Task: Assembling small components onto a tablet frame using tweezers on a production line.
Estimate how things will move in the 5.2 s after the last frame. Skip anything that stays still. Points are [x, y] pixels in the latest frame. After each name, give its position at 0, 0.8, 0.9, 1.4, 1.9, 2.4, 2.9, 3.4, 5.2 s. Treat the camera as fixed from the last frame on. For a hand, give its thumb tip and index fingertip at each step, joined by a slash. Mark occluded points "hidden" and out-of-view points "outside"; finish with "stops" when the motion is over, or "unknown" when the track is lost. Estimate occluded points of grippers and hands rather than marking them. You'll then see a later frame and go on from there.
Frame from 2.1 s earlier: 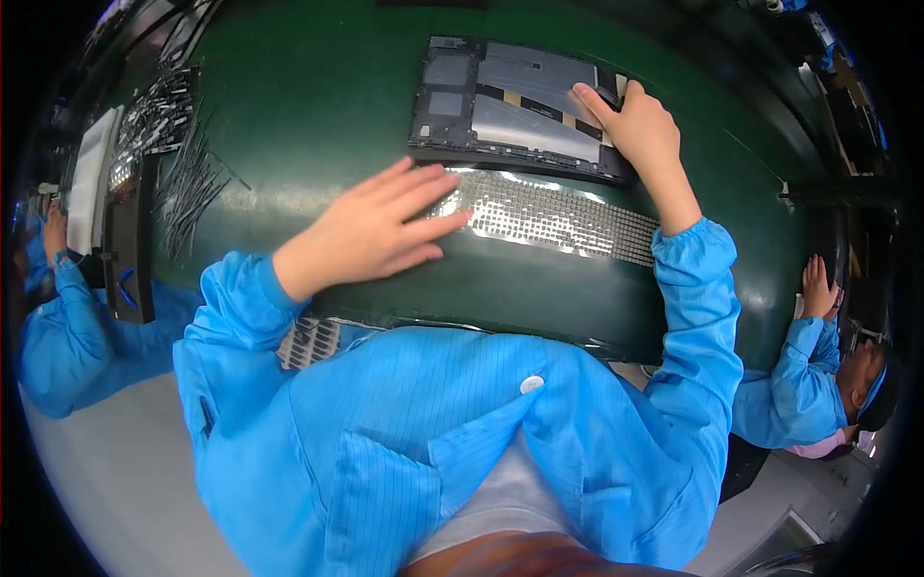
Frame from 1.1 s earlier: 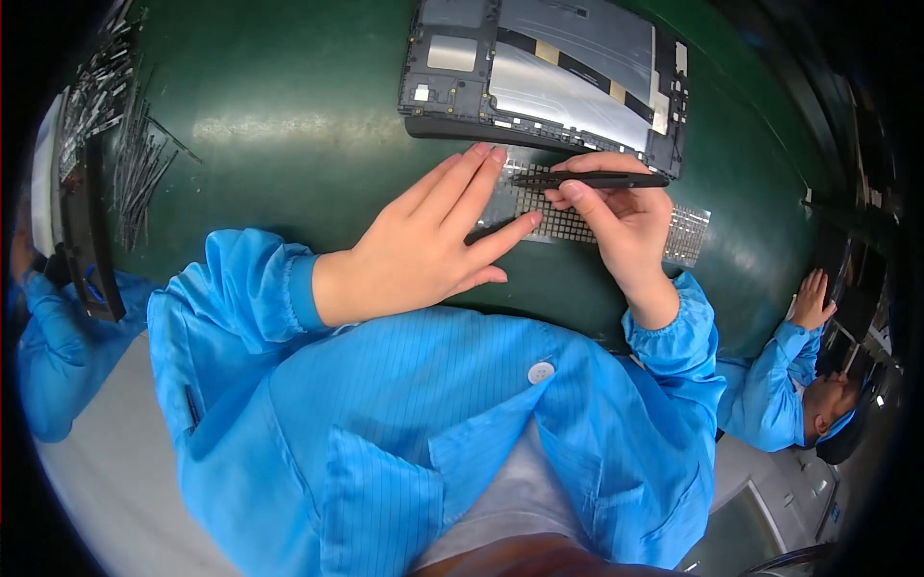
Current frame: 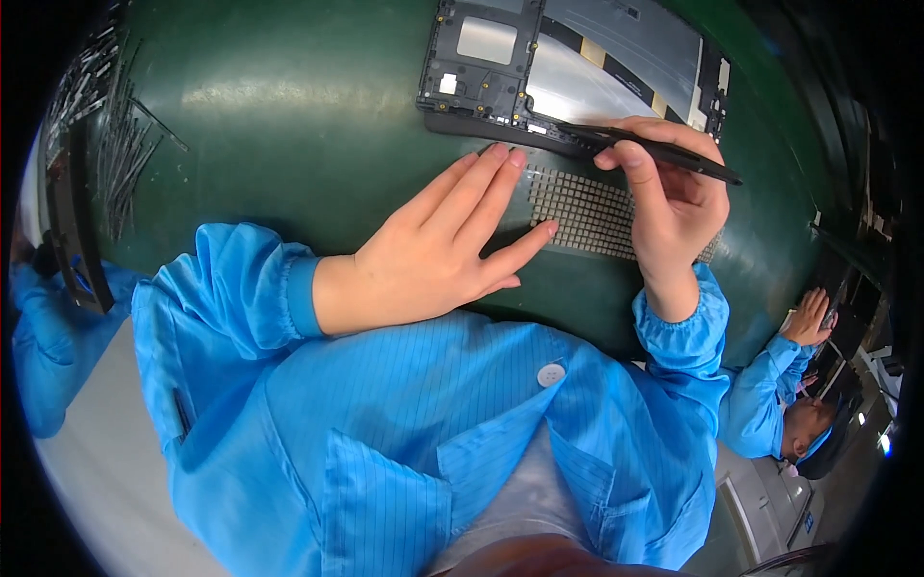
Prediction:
black tweezers: [650, 149] [611, 197] [607, 199] [660, 152] [657, 184] [605, 209] [720, 190] [720, 197] [747, 211]
right hand: [623, 148]/[641, 121] [580, 205]/[592, 177] [577, 206]/[589, 182] [633, 157]/[647, 130] [622, 184]/[643, 155] [575, 216]/[587, 192] [704, 187]/[719, 169] [698, 190]/[714, 174] [733, 205]/[746, 192]

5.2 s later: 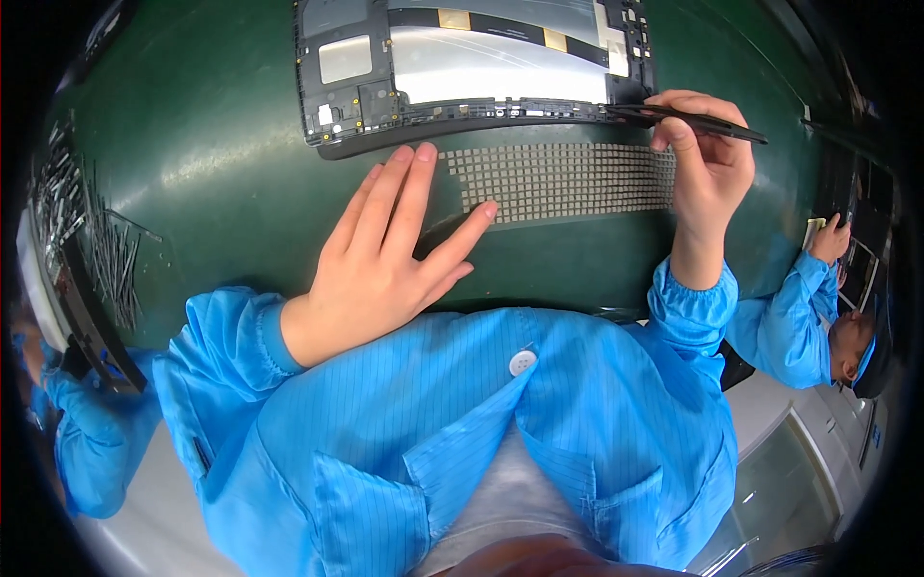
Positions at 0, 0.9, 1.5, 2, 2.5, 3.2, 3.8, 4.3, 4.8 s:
black tweezers: [687, 120] [554, 179] [575, 63] outside outside [769, 106] [751, 85] [756, 98] [838, 163]
black and silver tablet frame: [476, 55] [476, 55] [476, 55] [476, 55] [476, 55] [476, 55] [472, 1] outside hidden
right hand: [668, 119]/[678, 98] [519, 197]/[519, 171] [552, 77]/[553, 45] outside outside [764, 92]/[756, 84] [747, 73]/[741, 71] [749, 83]/[743, 79] [837, 151]/[838, 148]

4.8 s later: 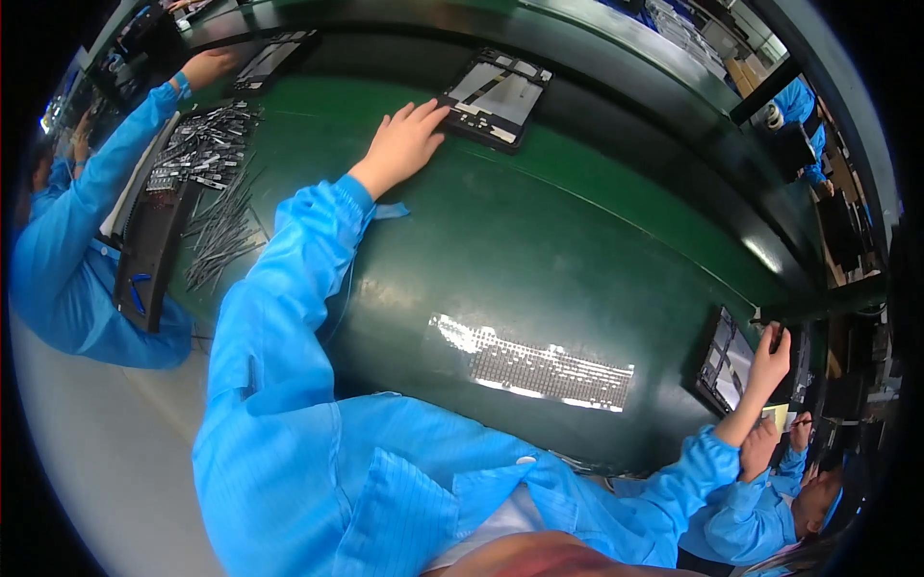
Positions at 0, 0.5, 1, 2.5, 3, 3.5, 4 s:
black tweezers: [775, 338] [759, 369] [643, 240] [573, 333] [558, 343] [549, 342] [556, 336]
black and silver tablet frame: [495, 98] [471, 95] [471, 95] hidden hidden hidden hidden
black and silver tablet frame: [725, 361] [723, 358] [565, 240] [523, 267] stops
left hand: [439, 136]/[445, 111] [434, 369]/[460, 351] [476, 402]/[503, 382] [467, 394]/[499, 361] [468, 396]/[499, 366] [463, 393]/[495, 363] [466, 383]/[492, 359]
right hand: [772, 328]/[776, 326] [751, 364]/[759, 375] [624, 240]/[645, 224] [560, 337]/[557, 321] [539, 352]/[546, 332] [532, 348]/[539, 331] [539, 342]/[548, 327]

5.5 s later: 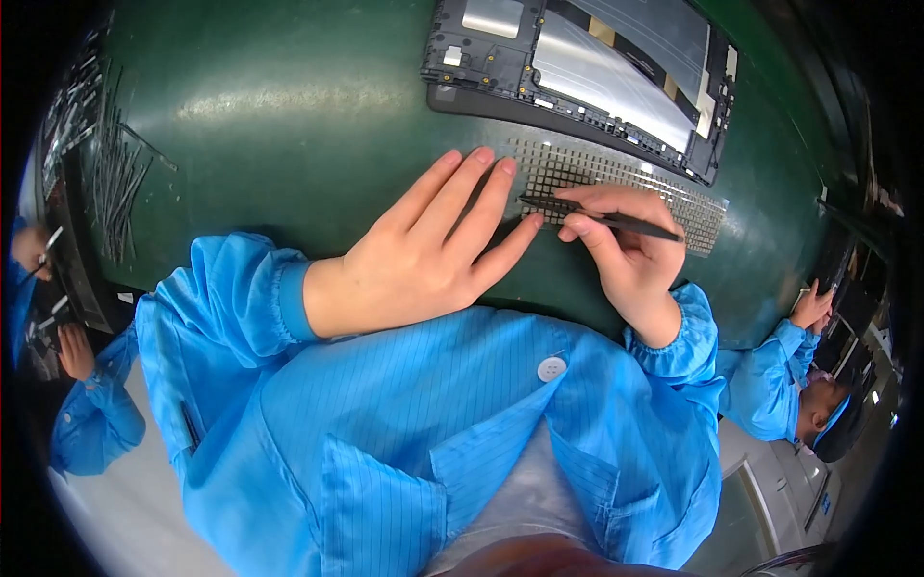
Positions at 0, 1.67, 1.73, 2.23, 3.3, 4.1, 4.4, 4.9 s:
black tweezers: [603, 216] [676, 178] [648, 196] [618, 200] [732, 177] [628, 203] [620, 200] [663, 224]
right hand: [575, 218]/[586, 199] [638, 179]/[659, 156] [621, 199]/[639, 174] [594, 208]/[606, 185] [723, 172]/[737, 161] [598, 208]/[614, 181] [590, 207]/[604, 182] [615, 218]/[639, 203]

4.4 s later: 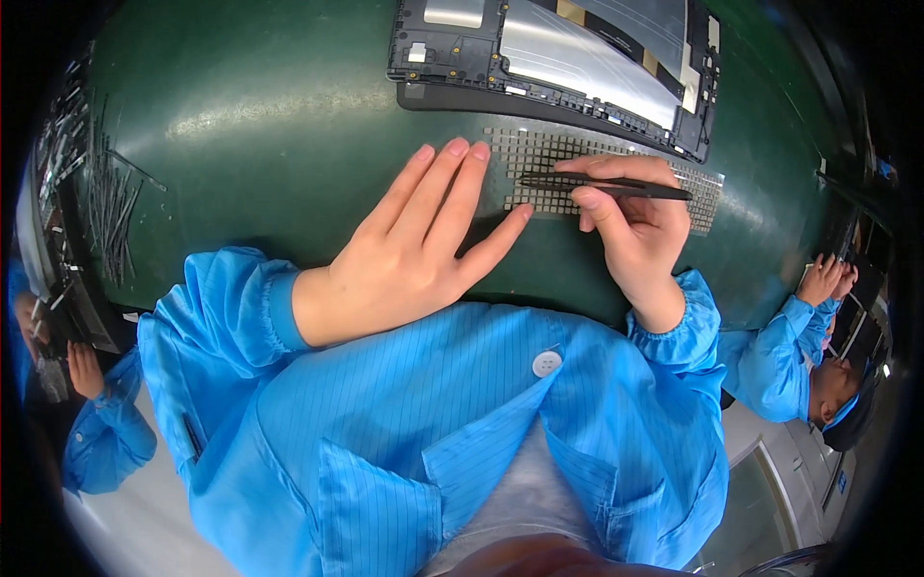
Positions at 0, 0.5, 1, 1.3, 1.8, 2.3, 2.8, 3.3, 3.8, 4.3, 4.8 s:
black tweezers: [606, 185] [653, 205] [735, 163] [734, 164] [610, 195] [597, 195] [689, 1] outside outside [834, 214] [803, 228]
black and silver tablet frame: [557, 61] [557, 61] [557, 61] [557, 61] [557, 61] [557, 61] [557, 61] [557, 61] [557, 61] [573, 28] outside
black and silver tablet frame: hidden hidden hidden [801, 228] [801, 228] [801, 228] [801, 228] [801, 228] [801, 228] [801, 228] [782, 214]
right hand: [575, 194]/[588, 167] [602, 203]/[626, 186] [727, 159]/[738, 147] [723, 158]/[734, 150] [570, 205]/[587, 179] [558, 201]/[576, 176] [690, 2]/outside outside outside [833, 203]/[839, 208] [796, 218]/[802, 238]

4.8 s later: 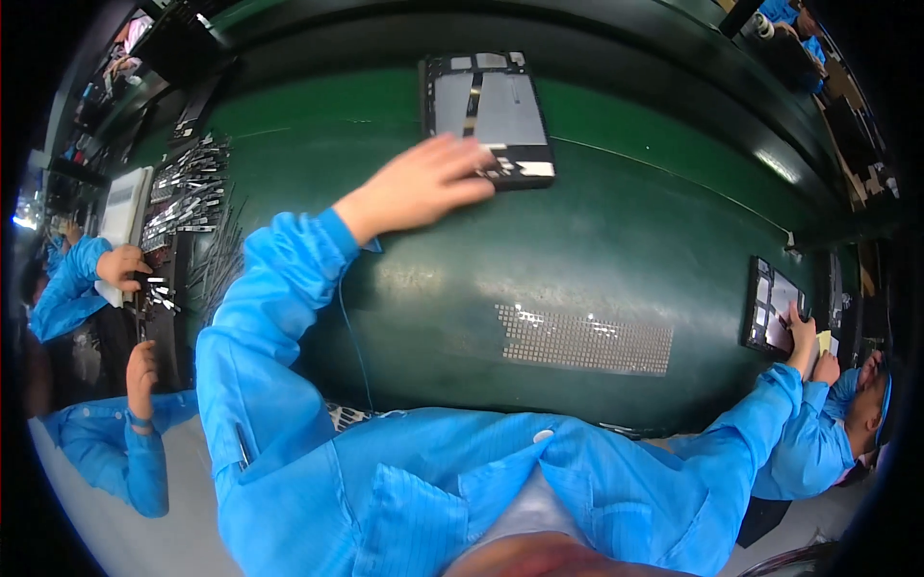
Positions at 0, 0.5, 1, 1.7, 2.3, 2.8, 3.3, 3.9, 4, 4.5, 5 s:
black tweezers: [803, 310] [733, 224] [623, 170] [576, 294] [574, 310] [563, 255] [566, 262] [572, 308] [571, 311] [579, 300] [575, 321]
black and silver tablet frame: [487, 118] [431, 65] [413, 86] hidden hidden hidden hidden hidden hidden hidden hidden
black and silver tablet frame: [774, 307] [674, 224] [526, 216] [507, 234] stops
left hand: [460, 194]/[488, 185] [396, 111]/[411, 89] [457, 379]/[494, 349] [497, 390]/[535, 333] [497, 391]/[533, 334] [499, 390]/[527, 331] unknown
right hand: [792, 305]/[806, 320] [714, 219]/[737, 237] [576, 187]/[626, 184] [556, 310]/[555, 289] [551, 325]/[559, 305] [547, 266]/[554, 242] [549, 271]/[556, 247] [552, 324]/[558, 300] [552, 326]/[558, 305] [559, 316]/[566, 293] [547, 331]/[553, 310]

